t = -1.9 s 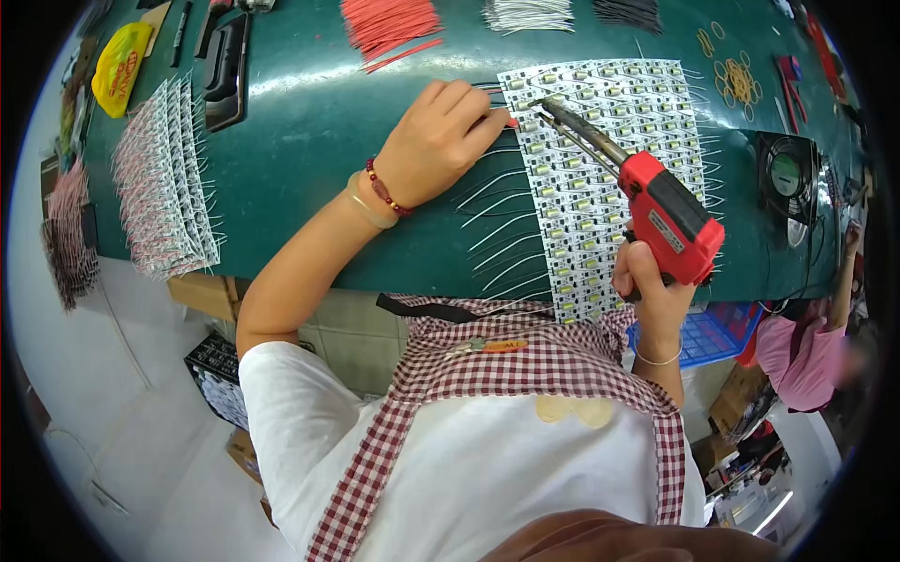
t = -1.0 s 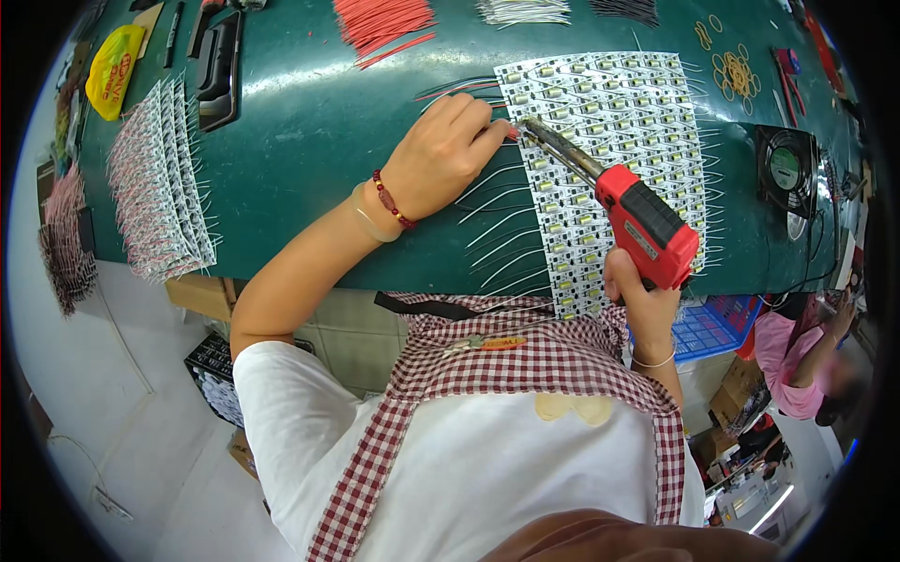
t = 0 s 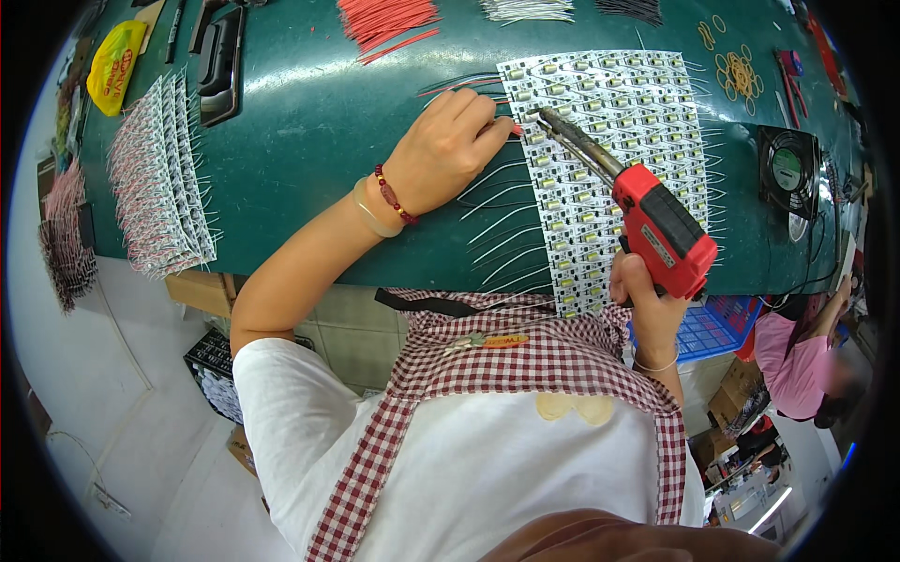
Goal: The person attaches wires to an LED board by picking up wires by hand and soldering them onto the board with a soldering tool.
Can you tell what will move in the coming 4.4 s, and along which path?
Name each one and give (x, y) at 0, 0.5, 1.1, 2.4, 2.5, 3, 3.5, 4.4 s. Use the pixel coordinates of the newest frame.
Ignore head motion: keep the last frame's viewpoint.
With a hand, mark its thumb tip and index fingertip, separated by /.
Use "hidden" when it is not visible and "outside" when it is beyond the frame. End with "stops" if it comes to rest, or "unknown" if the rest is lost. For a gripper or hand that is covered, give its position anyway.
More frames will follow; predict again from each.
red soldering gun: (657, 222) (665, 228) (648, 247) (658, 278) (652, 275) (637, 273) (648, 278) (656, 276)
small bunch of red wires: (515, 129) (519, 133) (519, 153) (527, 168) stops
left hand: (490, 138)/(508, 123) (491, 140)/(509, 126) (494, 161)/(515, 148) (500, 178)/(520, 162) stops
right hand: (615, 259)/(623, 246) (625, 264)/(623, 251) (616, 276)/(617, 265) (624, 306)/(626, 268) (618, 306)/(620, 269) (603, 302)/(601, 293) (613, 304)/(614, 277) (615, 303)/(619, 272)

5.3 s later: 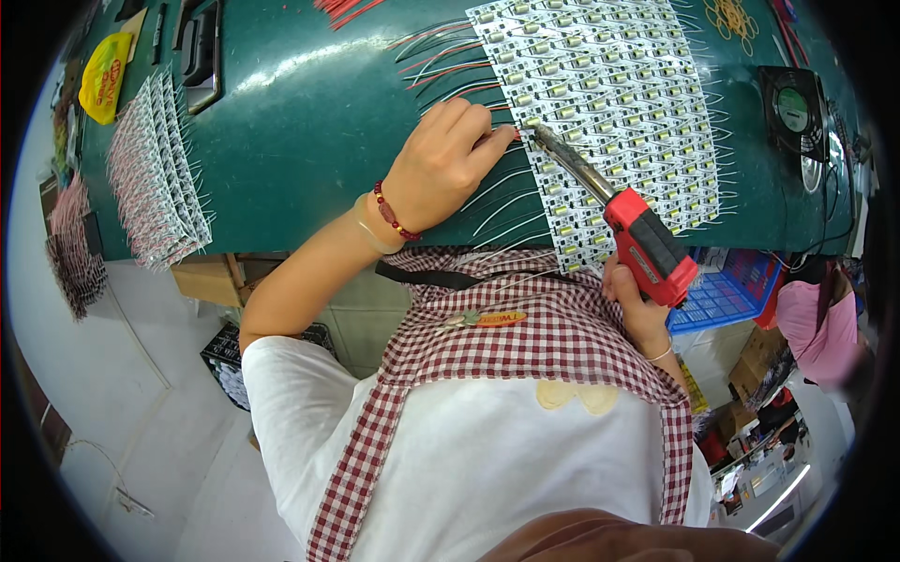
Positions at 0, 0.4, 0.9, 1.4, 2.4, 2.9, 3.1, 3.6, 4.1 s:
red soldering gun: (644, 240) (647, 247) (658, 262) (644, 260) (651, 263) (652, 263) (655, 265) (662, 276) (645, 268)
small bunch of red wires: (516, 135) (515, 133) (527, 157) (523, 151) (525, 151) (522, 151) (523, 150) (529, 170) (528, 165)
left hand: (488, 145)/(511, 131) (489, 144)/(512, 130) (498, 168)/(520, 153) (497, 162)/(518, 149) (497, 157)/(519, 150) (498, 157)/(516, 150) (499, 156)/(517, 149) (504, 172)/(520, 167) (504, 172)/(521, 164)
right hand: (611, 267)/(610, 268) (609, 276)/(604, 258) (621, 286)/(615, 280) (608, 287)/(605, 283) (613, 287)/(611, 274) (610, 288)/(608, 280) (615, 288)/(612, 277) (624, 301)/(618, 288) (611, 290)/(610, 285)

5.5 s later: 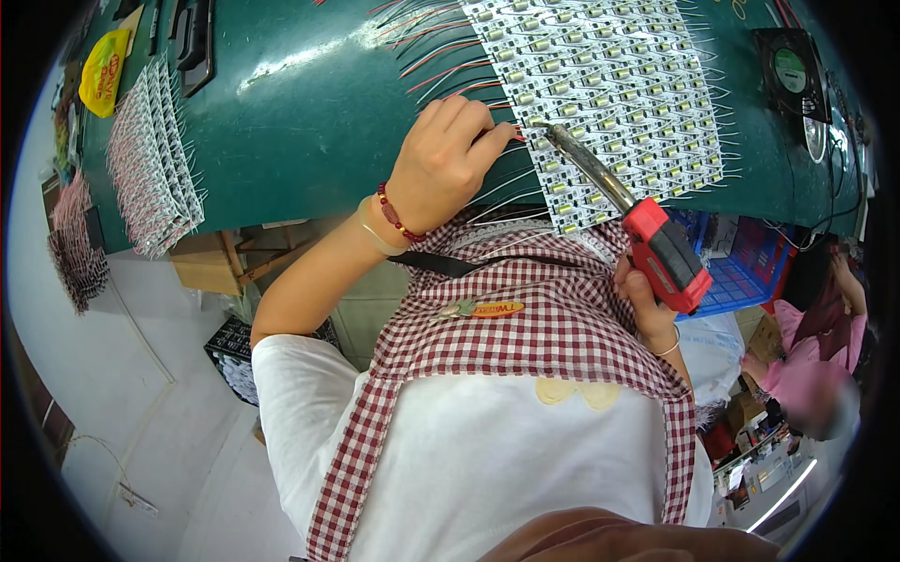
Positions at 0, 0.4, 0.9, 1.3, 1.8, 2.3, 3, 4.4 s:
small bunch of red wires: (516, 135) (514, 135) (519, 140) (523, 149) (522, 151) (519, 147) (524, 172) (514, 148)
left hand: (490, 141)/(506, 130) (489, 139)/(506, 129) (493, 146)/(508, 134) (495, 157)/(513, 145) (494, 157)/(513, 146) (491, 154)/(510, 145) (497, 171)/(513, 164) (493, 160)/(508, 150)

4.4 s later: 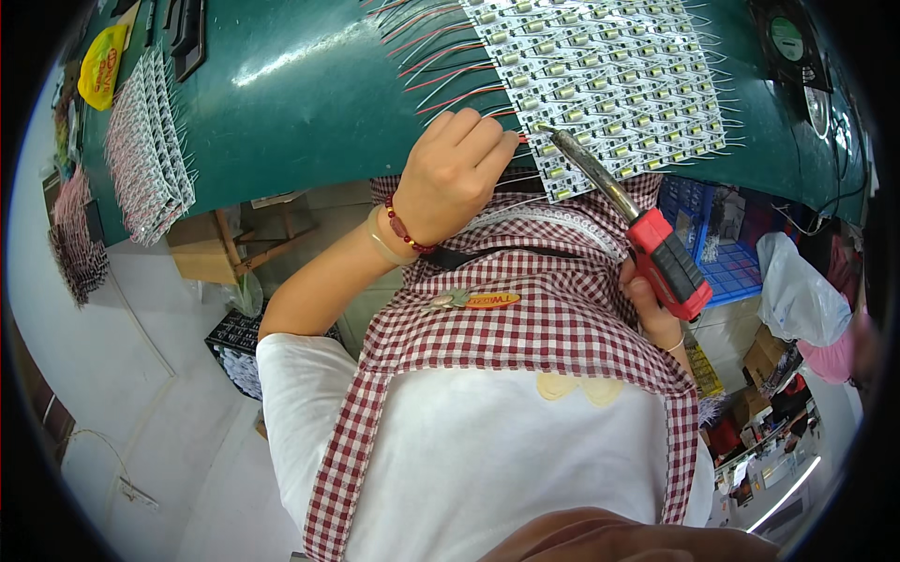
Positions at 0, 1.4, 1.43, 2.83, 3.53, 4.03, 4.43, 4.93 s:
red soldering gun: (664, 259) (669, 252) (669, 252) (664, 254) (687, 255) (664, 256) (667, 260) (674, 273)
small bunch of red wires: (522, 138) (518, 127) (518, 127) (523, 133) (498, 188) (537, 150) (534, 146) (541, 165)
left hand: (499, 150)/(515, 139) (498, 139)/(509, 127) (498, 138)/(508, 127) (502, 147)/(517, 135) (463, 196)/(487, 181) (512, 160)/(530, 149) (512, 156)/(527, 147) (513, 177)/(534, 165)
right hand: (623, 284)/(625, 266) (626, 272)/(630, 253) (627, 272)/(631, 254) (628, 278)/(630, 259) (644, 279)/(644, 264) (627, 277)/(631, 264) (629, 282)/(632, 268) (635, 294)/(637, 279)

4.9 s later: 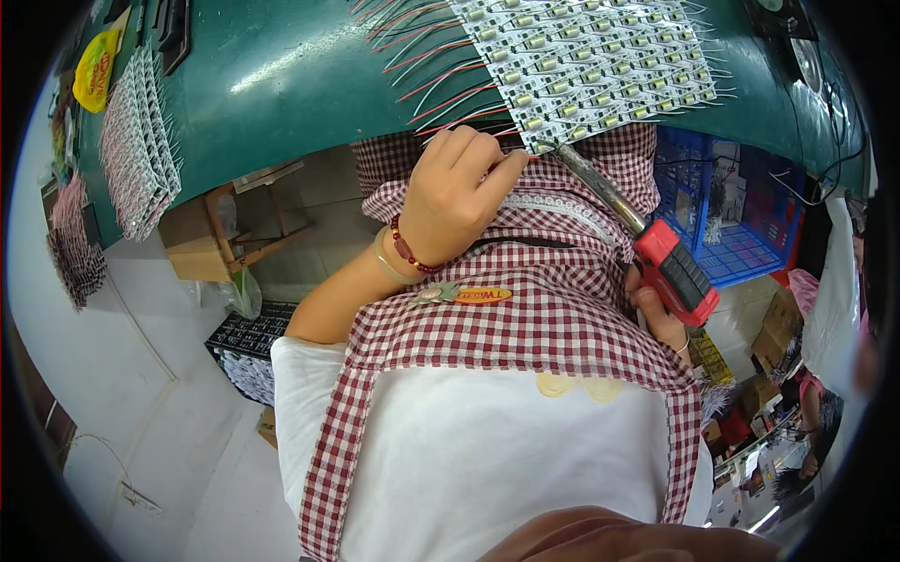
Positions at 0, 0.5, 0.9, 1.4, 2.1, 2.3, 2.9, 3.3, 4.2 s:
red soldering gun: (671, 267) (659, 267) (659, 268) (705, 246) (771, 194) (800, 152) (783, 110) (773, 89) (778, 96)
left hand: (499, 169)/(521, 156) (500, 175)/(513, 157) (493, 165)/(511, 154) (426, 180)/(449, 163) outside outside outside outside outside
right hand: (631, 289)/(632, 274) (624, 294)/(628, 279) (625, 291)/(626, 279) (670, 274)/(668, 231) (753, 217)/(735, 179) (790, 178)/(770, 138) unknown

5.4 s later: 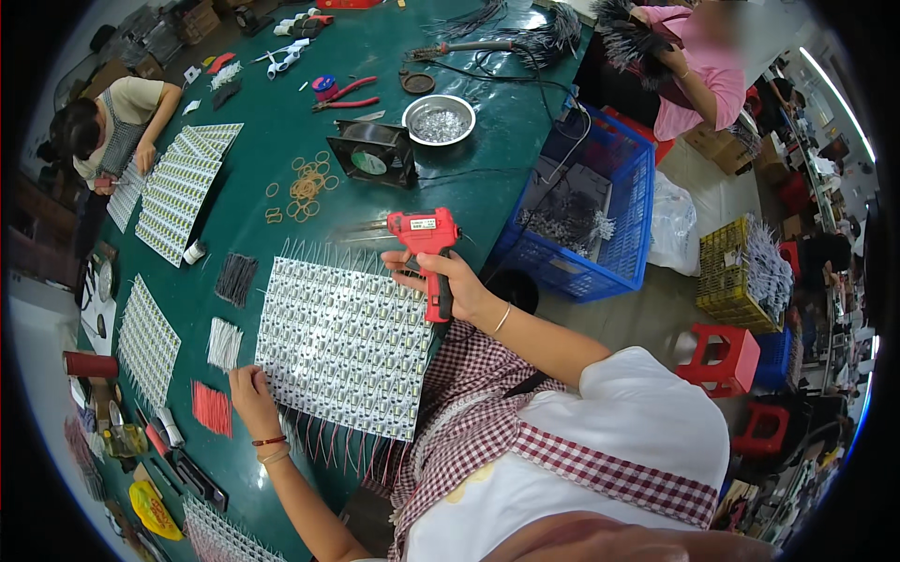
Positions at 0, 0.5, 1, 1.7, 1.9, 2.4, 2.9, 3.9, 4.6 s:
red soldering gun: (425, 235) (427, 217) stops
left hand: (257, 371)/(254, 373) (262, 378)/(261, 388) (280, 358)/(275, 358) (281, 349)/(275, 355) (274, 349)/(271, 357) (267, 384)/(258, 385) (284, 359)/(281, 364) (288, 407)/(290, 415) (307, 417)/(304, 425)
right hand: (421, 256)/(401, 251) (430, 235)/(408, 238) stops

